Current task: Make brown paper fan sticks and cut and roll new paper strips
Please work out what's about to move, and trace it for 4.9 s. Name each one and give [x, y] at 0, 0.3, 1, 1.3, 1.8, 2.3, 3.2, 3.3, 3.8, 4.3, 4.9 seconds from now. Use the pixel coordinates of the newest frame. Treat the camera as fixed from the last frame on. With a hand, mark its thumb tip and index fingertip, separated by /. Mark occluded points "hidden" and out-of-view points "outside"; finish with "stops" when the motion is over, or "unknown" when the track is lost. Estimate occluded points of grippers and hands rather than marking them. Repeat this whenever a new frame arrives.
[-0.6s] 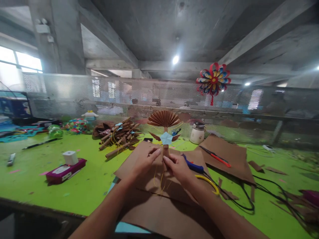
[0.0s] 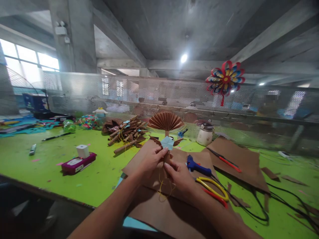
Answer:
brown paper fan stick with blue star: [167, 143] [168, 143] [164, 147] [166, 147] [167, 146] [175, 138] [160, 137] [160, 136] [154, 134] [152, 134] [151, 134]
left hand: [169, 149]/[171, 154] [154, 136]/[151, 141] [146, 133]/[145, 130] [149, 135]/[147, 133] [152, 134]/[150, 130] [167, 144]/[169, 145] [166, 143]/[167, 143] [165, 142]/[166, 143] [161, 139]/[163, 139] [160, 138]/[162, 141] [158, 138]/[159, 139]
right hand: [163, 164]/[165, 172] [166, 163]/[164, 170] [166, 167]/[164, 172] [165, 166]/[166, 175] [164, 165]/[166, 172] [170, 156]/[170, 162] [166, 159]/[168, 175] [166, 160]/[167, 176] [162, 168]/[160, 169] [162, 168]/[162, 178] [169, 158]/[164, 167]

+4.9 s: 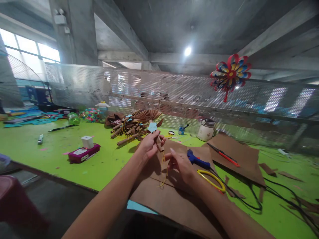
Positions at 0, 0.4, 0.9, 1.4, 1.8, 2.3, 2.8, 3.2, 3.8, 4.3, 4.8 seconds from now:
brown paper fan stick with blue star: [153, 127] [159, 128] [154, 125] [154, 125] [158, 126] [169, 130] [160, 130] [160, 132] [163, 131] [161, 131] [129, 108]
left hand: [159, 132]/[160, 133] [164, 133]/[166, 134] [163, 131]/[162, 135] [162, 132]/[160, 136] [163, 133]/[163, 135] [173, 137]/[173, 138] [167, 136]/[166, 139] [167, 137]/[164, 137] [168, 142]/[169, 141] [166, 141]/[166, 143] [134, 117]/[133, 119]
right hand: [170, 150]/[164, 159] [160, 162]/[160, 163] [156, 168]/[156, 176] [156, 169]/[159, 180] [161, 164]/[161, 164] [165, 154]/[165, 160] [159, 161]/[162, 165] [158, 162]/[161, 167] [161, 158]/[163, 163] [160, 159]/[161, 160] [161, 165]/[159, 165]

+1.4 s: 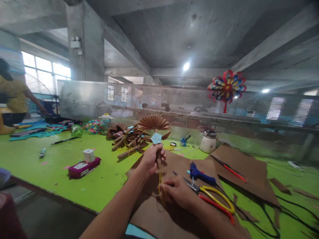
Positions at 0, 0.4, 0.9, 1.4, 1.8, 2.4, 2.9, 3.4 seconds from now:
brown paper fan stick with blue star: [157, 139] [160, 140] [172, 143] [163, 144] [162, 145] [165, 144] [163, 143] [133, 121]
left hand: [164, 145]/[163, 148] [166, 145]/[166, 148] [176, 150]/[176, 150] [170, 149]/[169, 152] [169, 149]/[166, 150] [171, 155]/[171, 154] [169, 154]/[169, 156] [137, 129]/[136, 131]
right hand: [159, 186]/[162, 198] [164, 179]/[164, 179] [168, 169]/[168, 175] [162, 175]/[165, 181] [161, 177]/[164, 183] [164, 172]/[166, 178] [163, 173]/[164, 174] [164, 180]/[162, 181]

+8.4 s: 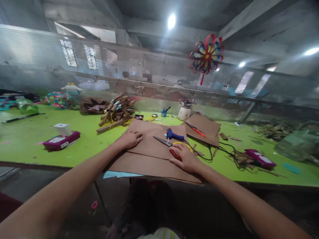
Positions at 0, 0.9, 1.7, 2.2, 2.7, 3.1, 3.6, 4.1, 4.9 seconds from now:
blue hot glue gun: [173, 135] [173, 135] [186, 126] [187, 125] [188, 124] stops
left hand: [143, 139]/[143, 135] [151, 154]/[151, 146] [143, 151]/[149, 144] [142, 153]/[149, 144] [144, 151]/[150, 144] stops
right hand: [171, 161]/[169, 150] [178, 152]/[173, 144] [191, 129]/[188, 127] unknown

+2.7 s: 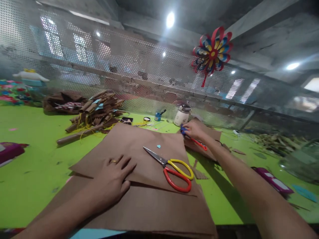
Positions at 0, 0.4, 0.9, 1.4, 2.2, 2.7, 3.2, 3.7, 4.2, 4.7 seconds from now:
scissors with red and yellow handles: [170, 169] [170, 169] [170, 169] [166, 166] [169, 168] [216, 177] [230, 194] stops
large brown paper sheet: [140, 156] [140, 156] [140, 156] [140, 156] [140, 156] [138, 149] [146, 145] [145, 128] [146, 125] [140, 167]
large brown paper sheet: [140, 208] [140, 208] [140, 208] [140, 208] [140, 208] [140, 208] [140, 208] [132, 191] [131, 187] [129, 219]
left hand: [127, 177]/[137, 164] [128, 177]/[137, 165] [129, 177]/[137, 166] [129, 178]/[136, 167] [130, 176]/[136, 165] [128, 167]/[134, 161] [133, 151]/[133, 150] [134, 123]/[129, 123] [142, 117]/[138, 119] [126, 203]/[129, 204]

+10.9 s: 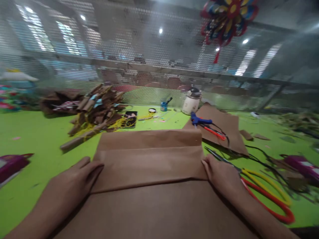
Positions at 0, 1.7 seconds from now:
left hand: [95, 170]/[99, 169] [145, 190]/[150, 174]

